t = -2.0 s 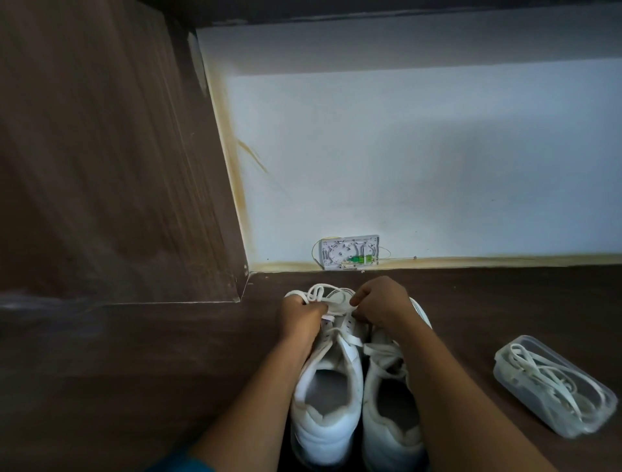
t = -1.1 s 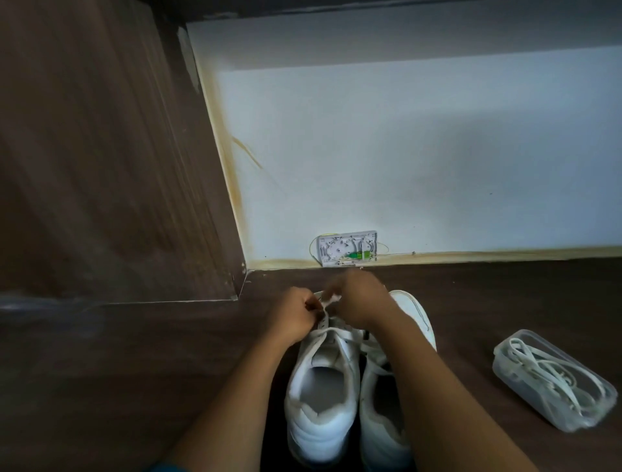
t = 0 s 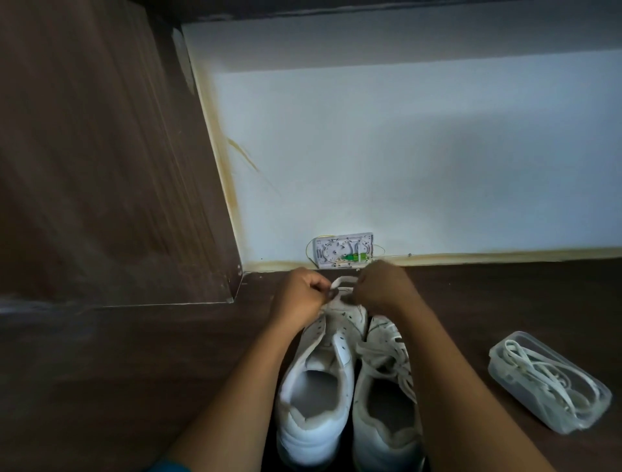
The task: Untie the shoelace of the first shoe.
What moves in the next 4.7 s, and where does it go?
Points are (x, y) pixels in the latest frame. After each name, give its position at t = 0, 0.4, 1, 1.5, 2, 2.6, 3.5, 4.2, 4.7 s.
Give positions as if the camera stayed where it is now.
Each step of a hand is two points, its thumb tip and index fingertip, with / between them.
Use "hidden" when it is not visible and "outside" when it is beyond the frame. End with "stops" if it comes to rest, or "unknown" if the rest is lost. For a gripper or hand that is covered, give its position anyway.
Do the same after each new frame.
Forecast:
white shoelace: (339, 286) (333, 299) (324, 294) (333, 302) (331, 273) (343, 283) (333, 295) (337, 289) (331, 283)
left hand: (334, 296)/(337, 295) (318, 309)/(329, 291) (316, 283)/(312, 271) (329, 305)/(325, 300) (331, 280)/(336, 285) (339, 313)/(335, 319) (318, 319)/(327, 316) (330, 311)/(332, 312) (328, 269)/(333, 268)
right hand: (344, 294)/(356, 295) (328, 290)/(335, 302) (330, 286)/(334, 300) (325, 284)/(330, 298) (342, 291)/(334, 284) (352, 247)/(354, 252) (335, 290)/(338, 293) (345, 274)/(338, 278) (322, 312)/(324, 316)

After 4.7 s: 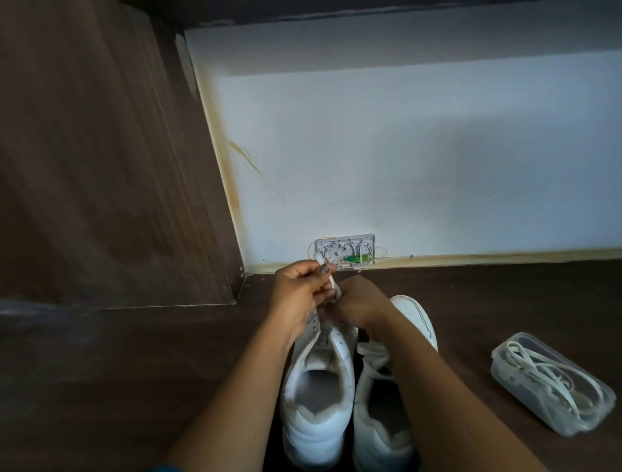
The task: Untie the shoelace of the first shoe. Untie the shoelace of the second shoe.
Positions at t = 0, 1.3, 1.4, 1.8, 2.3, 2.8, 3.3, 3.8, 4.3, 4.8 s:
white shoelace: (332, 284) (334, 286) (336, 268) (304, 309) (310, 279) (340, 277) (307, 303) (292, 302) (254, 309) (211, 293)
left hand: (329, 270)/(335, 269) (322, 273)/(331, 290) (316, 255)/(327, 277) (243, 218)/(255, 238) (282, 237)/(288, 251) (324, 257)/(324, 301) (288, 241)/(302, 265) (250, 229)/(269, 260) (210, 234)/(232, 266) (168, 242)/(213, 249)
right hand: (324, 314)/(326, 317) (330, 273)/(342, 261) (323, 292)/(319, 259) (339, 318)/(347, 319) (333, 295)/(332, 296) (350, 255)/(342, 246) (332, 294)/(325, 291) (314, 308)/(316, 300) (289, 318)/(289, 322) (255, 314)/(257, 319)

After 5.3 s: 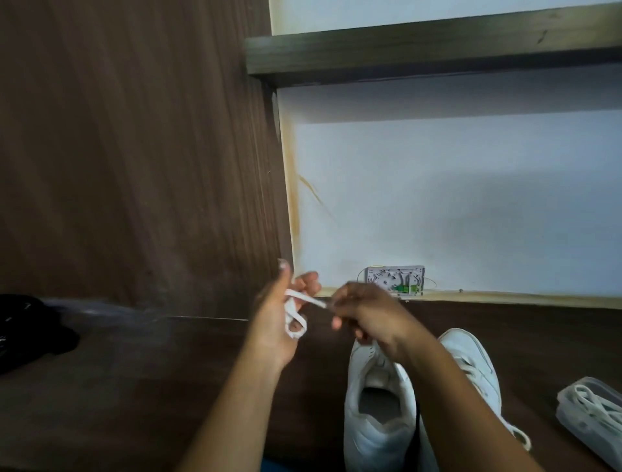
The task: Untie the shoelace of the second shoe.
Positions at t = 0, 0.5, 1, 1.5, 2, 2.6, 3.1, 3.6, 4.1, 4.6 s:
white shoelace: (295, 313) (279, 312) (272, 328) (285, 356) (283, 412) (286, 404) stops
white shoelace: (476, 381) (476, 381) (476, 381) (476, 381) (476, 381) (494, 388) (541, 404) (546, 397) (555, 406) (548, 396)
white sneaker: (469, 394) (469, 394) (469, 394) (469, 394) (469, 394) (472, 418) (480, 415) stops
left hand: (288, 260)/(308, 276) (258, 265)/(278, 284) (275, 275)/(278, 293) (290, 303)/(307, 334) (296, 357)/(300, 360) (451, 376)/(451, 363) (462, 358)/(469, 357) (485, 373)/(486, 365) (464, 380)/(475, 372) (459, 368)/(472, 369)
right hand: (328, 303)/(328, 306) (289, 344)/(290, 345) (286, 342)/(291, 349) (285, 368)/(282, 372) (305, 376)/(305, 366) (458, 407)/(447, 366) (469, 368)/(464, 366) (488, 343)/(486, 340) (487, 391)/(488, 375) (508, 376)/(496, 367)

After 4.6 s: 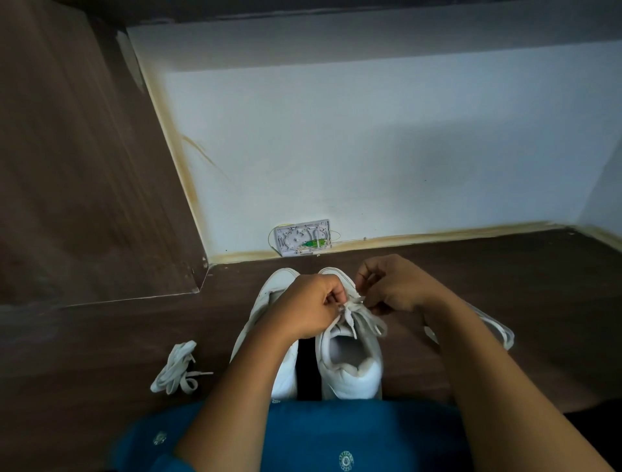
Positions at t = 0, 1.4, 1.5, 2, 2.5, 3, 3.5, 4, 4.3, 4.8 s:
white shoelace: (355, 309) (346, 312) (345, 310) (346, 304) (350, 311) (350, 310) (346, 307) (347, 302) (345, 304) (346, 295)
left hand: (337, 304)/(346, 303) (338, 303)/(341, 306) (334, 292)/(338, 298) (329, 306)/(336, 296) (339, 306)/(341, 308) (338, 297)/(339, 303) (334, 299)/(333, 302) (335, 300)/(339, 294) (329, 298)/(335, 293) (238, 253)/(253, 260)
right hand: (375, 304)/(361, 298) (353, 316)/(345, 307) (351, 314)/(345, 305) (350, 313)/(345, 297) (350, 305)/(341, 302) (354, 303)/(346, 302) (362, 309)/(359, 305) (353, 289)/(343, 289) (347, 289)/(342, 291) (416, 251)/(412, 254)

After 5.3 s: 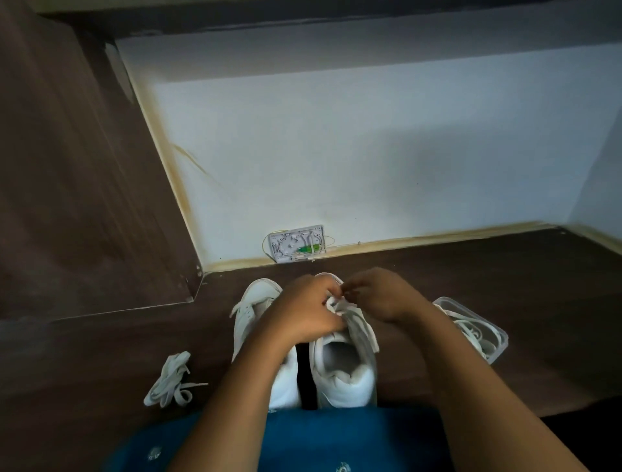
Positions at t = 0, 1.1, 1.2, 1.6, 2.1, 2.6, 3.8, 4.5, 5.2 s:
white shoelace: (348, 309) (352, 289) (344, 296) (359, 286) (359, 316) (362, 318) (341, 307) (337, 305) (331, 299)
white sneaker: (343, 346) (335, 343) stops
left hand: (343, 317)/(342, 299) (322, 315)/(335, 292) (317, 316)/(335, 300) (329, 302)/(336, 299) (330, 297)/(331, 304) (329, 307)/(329, 304) (311, 269)/(312, 292) (259, 258)/(258, 257) (317, 302)/(322, 306)
right hand: (344, 299)/(337, 297) (369, 273)/(347, 244) (366, 290)/(356, 287) (378, 265)/(384, 273) (342, 305)/(338, 291) (348, 300)/(334, 305) (336, 319)/(337, 318) (390, 257)/(388, 261) (340, 298)/(329, 290)

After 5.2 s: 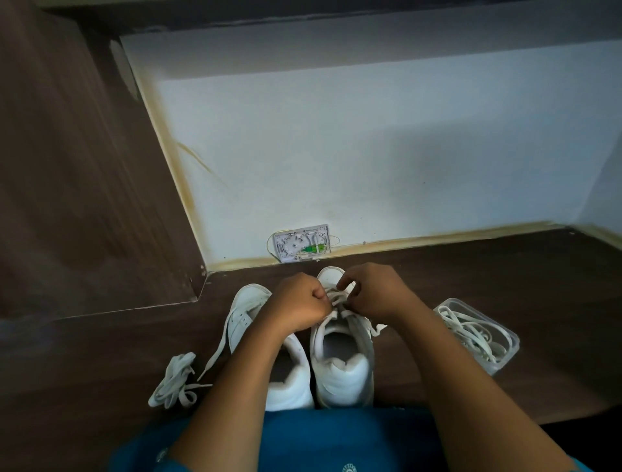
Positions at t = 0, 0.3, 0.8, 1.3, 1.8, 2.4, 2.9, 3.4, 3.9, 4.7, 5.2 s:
white shoelace: (337, 300) (338, 300) (336, 303) (331, 294) (318, 301) (324, 290) (330, 291) (327, 284) (329, 278) (344, 289) (344, 287)
left hand: (324, 303)/(328, 307) (323, 296)/(319, 299) (323, 292)/(328, 285) (316, 292)/(320, 278) (313, 283)/(313, 271) (318, 283)/(326, 284) (330, 306)/(336, 300) (319, 296)/(326, 294) (323, 302)/(332, 295) (336, 289)/(349, 278) (343, 273)/(347, 274)
right hand: (347, 299)/(335, 291) (352, 298)/(340, 283) (354, 303)/(353, 307) (334, 295)/(330, 279) (321, 287)/(331, 296) (326, 303)/(325, 282) (342, 277)/(334, 275) (328, 239)/(331, 258) (327, 234)/(321, 239) (348, 299)/(351, 303) (353, 298)/(357, 302)

